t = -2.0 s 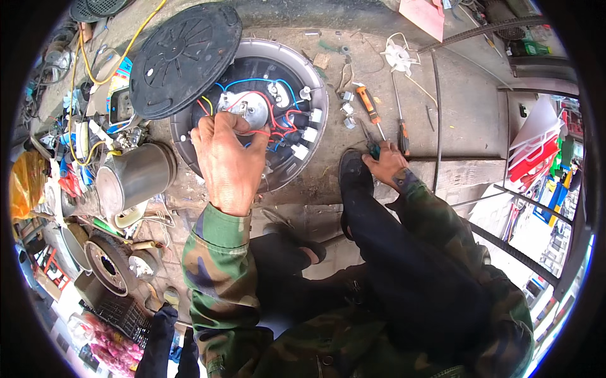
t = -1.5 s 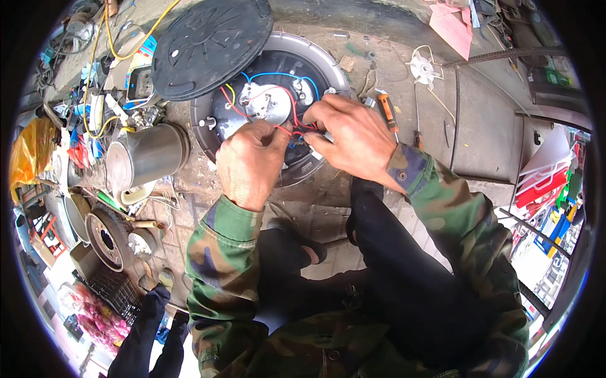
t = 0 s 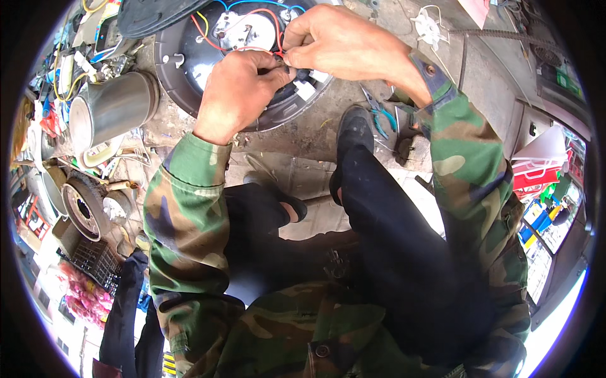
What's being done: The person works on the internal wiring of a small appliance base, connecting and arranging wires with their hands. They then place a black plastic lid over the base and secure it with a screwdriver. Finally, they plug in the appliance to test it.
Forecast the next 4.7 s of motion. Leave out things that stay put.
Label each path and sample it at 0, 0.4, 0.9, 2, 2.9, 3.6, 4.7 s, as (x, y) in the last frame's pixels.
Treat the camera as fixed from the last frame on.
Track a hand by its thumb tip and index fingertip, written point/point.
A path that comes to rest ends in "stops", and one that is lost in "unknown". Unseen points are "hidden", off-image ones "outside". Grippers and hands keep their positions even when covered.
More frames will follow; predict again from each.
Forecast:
bunch of red and blue wires: (279, 54) (276, 54) (287, 55) (299, 52) (301, 50) (297, 52) (298, 59)
right hand: (295, 53)/(299, 59) (294, 56)/(298, 54) (296, 54)/(295, 51) (324, 101)/(316, 102) (325, 97)/(316, 97) (324, 98)/(316, 100) (325, 102)/(315, 101)

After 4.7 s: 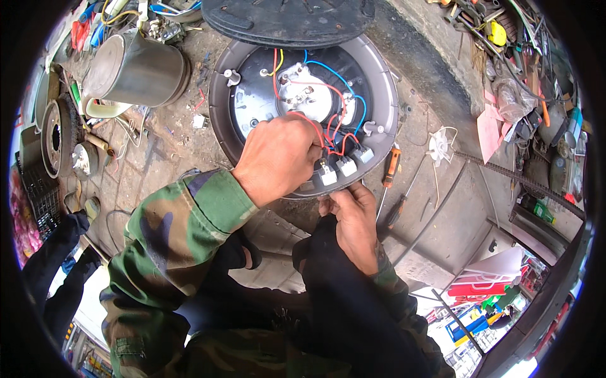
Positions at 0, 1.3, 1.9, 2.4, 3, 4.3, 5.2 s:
bunch of red and blue wires: (331, 140) (334, 141) (326, 140) (320, 148) (316, 146) (321, 149) (331, 156)
left hand: (309, 151)/(309, 147) (311, 154)/(312, 146) (306, 153)/(308, 144) (293, 125)/(288, 118) (307, 149)/(305, 140) (311, 137)/(309, 113) (307, 155)/(314, 149)
right hand: (333, 186)/(324, 181) (335, 185)/(327, 179) (337, 194)/(330, 190) (368, 157)/(368, 145) (330, 142)/(331, 140) (335, 175)/(343, 159) (340, 170)/(347, 155)

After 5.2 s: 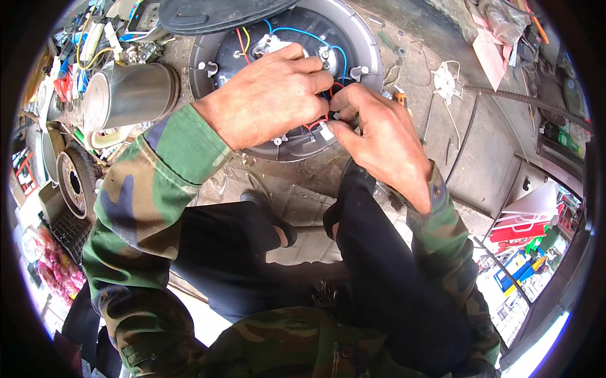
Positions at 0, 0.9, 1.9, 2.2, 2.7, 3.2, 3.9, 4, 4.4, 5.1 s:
bunch of red and blue wires: (325, 111) (330, 106) (322, 119) (324, 119) (321, 120) (321, 121) (309, 108) (313, 106) (322, 100) (320, 96)
left hand: (300, 116)/(306, 108) (308, 116)/(313, 108) (312, 115)/(316, 114) (311, 120)/(314, 118) (313, 117)/(316, 113) (308, 118)/(316, 111) (293, 97)/(300, 88) (288, 108)/(295, 98) (317, 122)/(310, 115) (308, 111)/(306, 105)
right hand: (338, 122)/(340, 106) (336, 144)/(333, 144) (344, 138)/(342, 150) (341, 138)/(337, 148) (341, 138)/(337, 148) (340, 139)/(334, 141) (339, 144)/(335, 147) (337, 147)/(334, 148) (328, 149)/(325, 148) (327, 148)/(322, 149)

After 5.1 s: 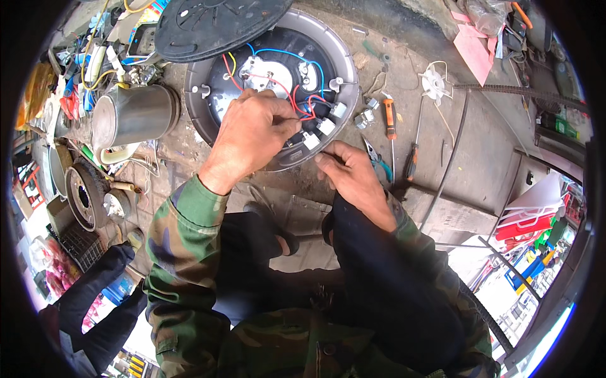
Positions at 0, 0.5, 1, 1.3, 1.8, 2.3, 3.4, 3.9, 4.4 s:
bunch of red and blue wires: (304, 110) (305, 113) (308, 113) (307, 114) (305, 113) (292, 121) stops
left hand: (294, 125)/(292, 119) (296, 128)/(293, 123) (296, 127)/(295, 125) (300, 130)/(298, 126) (295, 130)/(293, 123) (271, 134)/(261, 129) (263, 129)/(260, 123) (267, 128)/(271, 117) (267, 120)/(266, 116)
right hand: (316, 158)/(313, 160) (315, 156)/(312, 158) (317, 149)/(315, 157) (319, 148)/(318, 159) (340, 148)/(339, 155) (376, 115)/(383, 113) (368, 116)/(375, 114) (376, 127)/(381, 124) (371, 131)/(374, 129)

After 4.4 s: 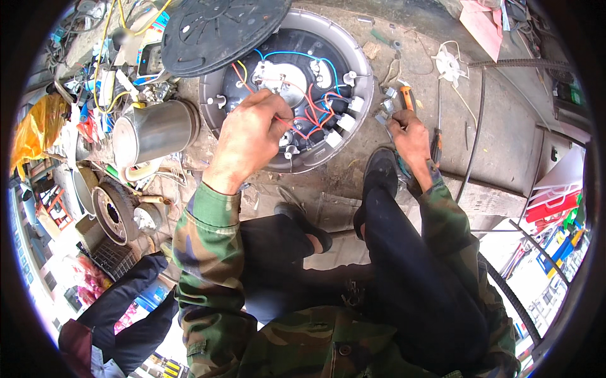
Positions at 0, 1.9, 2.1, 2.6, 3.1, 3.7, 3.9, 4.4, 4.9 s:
small white switch: (221, 146) (221, 146) (221, 146) (221, 146) (249, 168) (306, 210) (319, 206) (329, 178) (319, 158)
left hand: (285, 122)/(284, 119) (272, 140)/(278, 114) (274, 137)/(277, 112) (232, 183)/(224, 182) (240, 142)/(224, 138) (291, 204)/(305, 200) (302, 199)/(313, 196) (314, 173)/(327, 175) (308, 163)/(321, 159)
right hand: (392, 121)/(395, 118) (424, 130)/(424, 128) (397, 119)/(399, 114) (334, 179)/(350, 181) (327, 195)/(334, 187) (312, 221)/(306, 190) (324, 214)/(321, 190) (332, 180)/(329, 168) (322, 161)/(319, 155)

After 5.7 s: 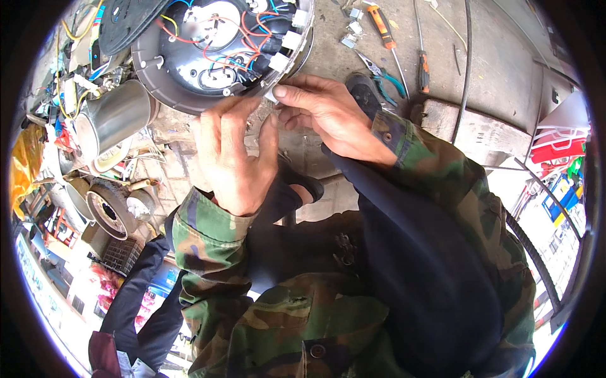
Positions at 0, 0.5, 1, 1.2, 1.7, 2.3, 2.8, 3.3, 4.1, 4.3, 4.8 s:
small white switch: (272, 95) (273, 93) (274, 91) (270, 88) (270, 88) (267, 85) (266, 84) hidden hidden hidden hidden
left hand: (269, 120)/(255, 100) (269, 107)/(258, 93) (265, 104)/(258, 94) (266, 102)/(260, 93) (265, 106)/(259, 97) (261, 102)/(258, 95) (260, 100)/(257, 94) (235, 91)/(229, 76) (235, 60)/(230, 53) (230, 57)/(226, 44) (233, 55)/(226, 37)
right hand: (280, 89)/(271, 92) (283, 89)/(273, 90) (282, 91)/(275, 91) (280, 90)/(274, 93) (279, 92)/(276, 98) (276, 90)/(271, 96) (276, 89)/(268, 91) (284, 97)/(279, 97) (277, 33)/(269, 27) (268, 33)/(265, 29) (261, 49)/(267, 42)

